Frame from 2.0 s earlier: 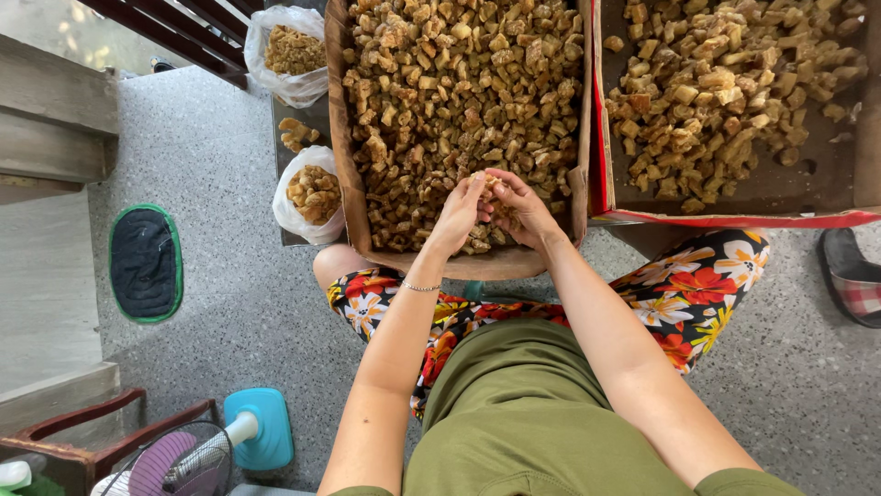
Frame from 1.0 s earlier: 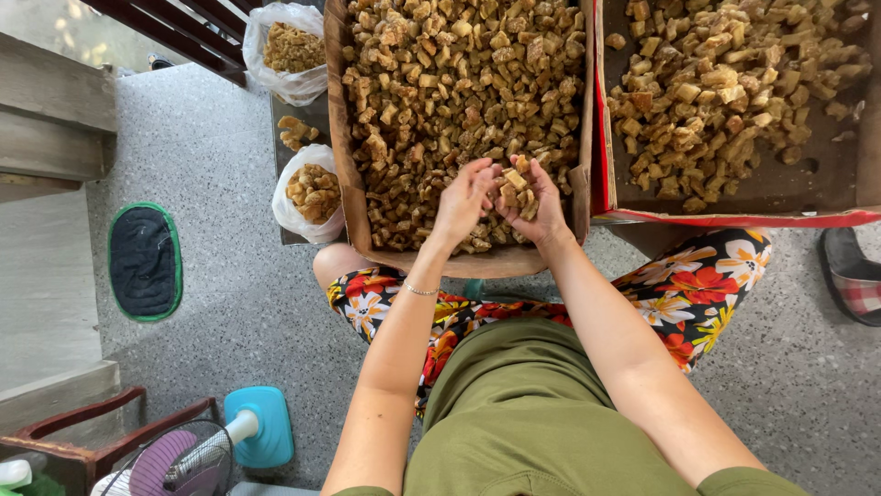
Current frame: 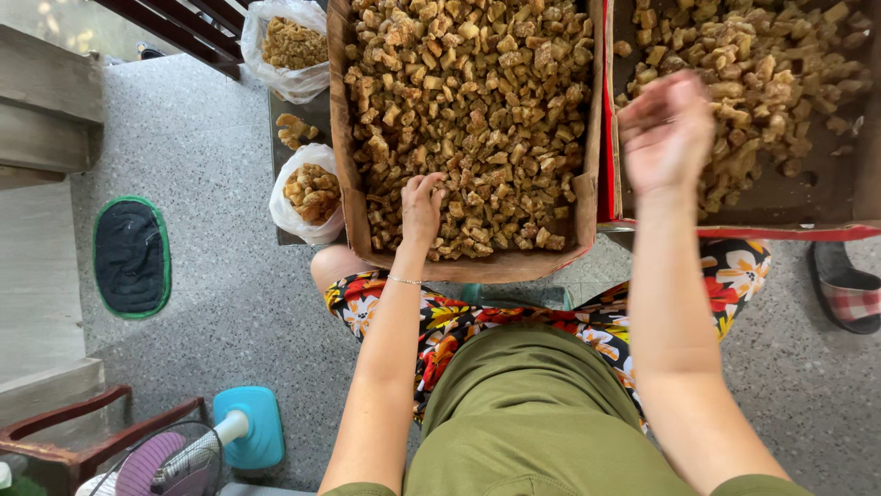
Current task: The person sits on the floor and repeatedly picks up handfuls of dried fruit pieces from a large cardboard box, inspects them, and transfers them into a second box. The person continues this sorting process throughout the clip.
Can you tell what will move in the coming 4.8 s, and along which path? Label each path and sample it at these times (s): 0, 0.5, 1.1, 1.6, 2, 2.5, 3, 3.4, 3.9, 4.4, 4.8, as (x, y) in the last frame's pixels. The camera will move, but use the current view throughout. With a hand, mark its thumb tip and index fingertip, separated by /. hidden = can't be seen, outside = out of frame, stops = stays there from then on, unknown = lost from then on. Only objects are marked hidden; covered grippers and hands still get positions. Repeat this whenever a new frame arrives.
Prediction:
handful of golden dried fruit pieces: hidden hidden (494, 194) (500, 202) (509, 202) (513, 200) (519, 206) (505, 204) (509, 207) (547, 189) (550, 189)
left hand: (441, 193)/(439, 175) (468, 189)/(476, 176) (463, 183)/(471, 173) (489, 192)/(500, 191) (465, 186)/(478, 172) (470, 180)/(473, 154) (476, 170)/(486, 177) (479, 179)/(488, 183) (501, 188)/(489, 184) (504, 139)/(493, 114) (499, 173)/(494, 144)
right hand: (680, 87)/(670, 94) (514, 180)/(497, 173) (506, 185)/(495, 184) (513, 174)/(501, 198) (514, 185)/(509, 182) (521, 175)/(510, 174) (518, 176)/(516, 179) (511, 180)/(500, 179) (506, 182)/(498, 180) (554, 164)/(543, 169) (571, 161)/(555, 151)

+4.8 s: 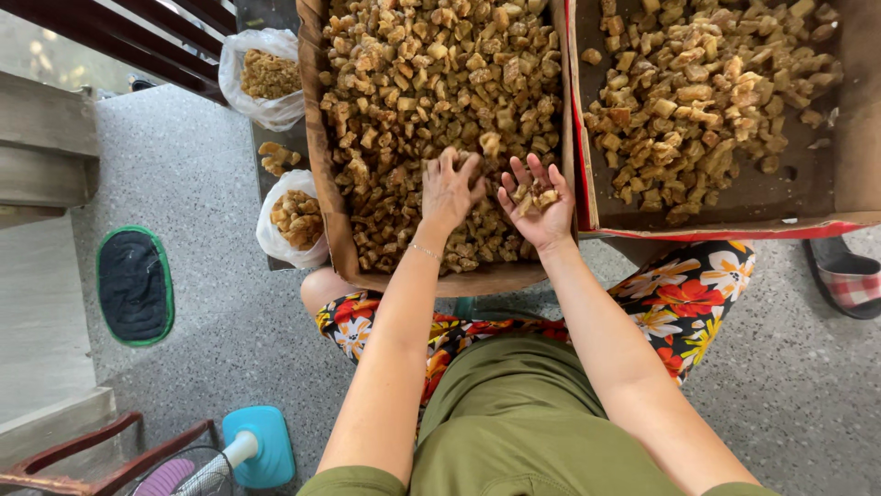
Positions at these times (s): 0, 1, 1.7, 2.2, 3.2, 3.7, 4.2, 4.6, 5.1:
handful of golden dried fruit pieces: (533, 197) (488, 221) (501, 206) (522, 200) (505, 205) (505, 206) (504, 205) (499, 207) (518, 196)
left hand: (482, 183)/(474, 154) (462, 194)/(468, 165) (466, 192)/(471, 178) (450, 190)/(443, 168) (455, 190)/(466, 179) (457, 177)/(468, 173) (466, 208)/(476, 169) (467, 218)/(499, 187) (433, 206)/(433, 187)
right hand: (551, 168)/(534, 159) (496, 187)/(471, 187) (516, 175)/(487, 171) (536, 170)/(516, 169) (532, 169)/(492, 169) (532, 168)/(491, 170) (531, 168)/(492, 171) (530, 168)/(487, 168) (529, 165)/(513, 167)

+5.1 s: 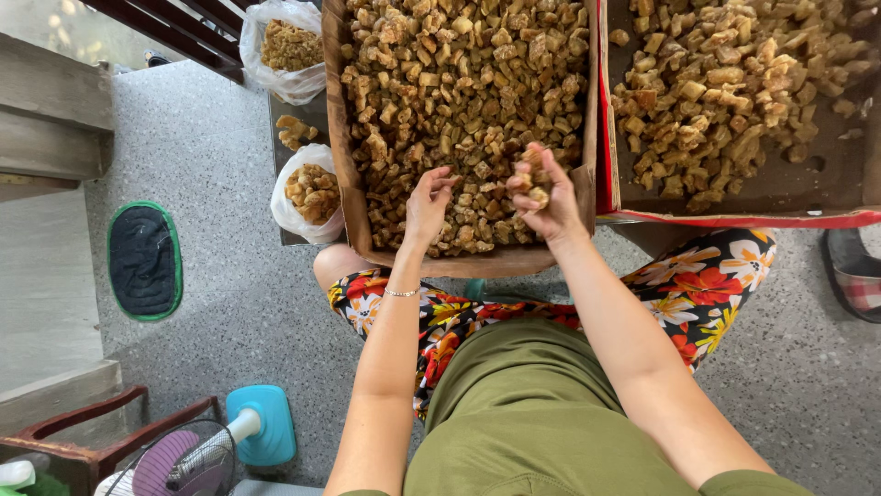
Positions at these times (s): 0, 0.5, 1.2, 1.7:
handful of golden dried fruit pieces: (535, 178) (747, 77) hidden hidden
left hand: (447, 187)/(447, 168) (481, 159)/(504, 125) (463, 181)/(483, 172) (476, 183)/(482, 182)
right hand: (548, 146)/(531, 147) (808, 27)/(852, 10) (513, 168)/(498, 162) (499, 181)/(487, 179)

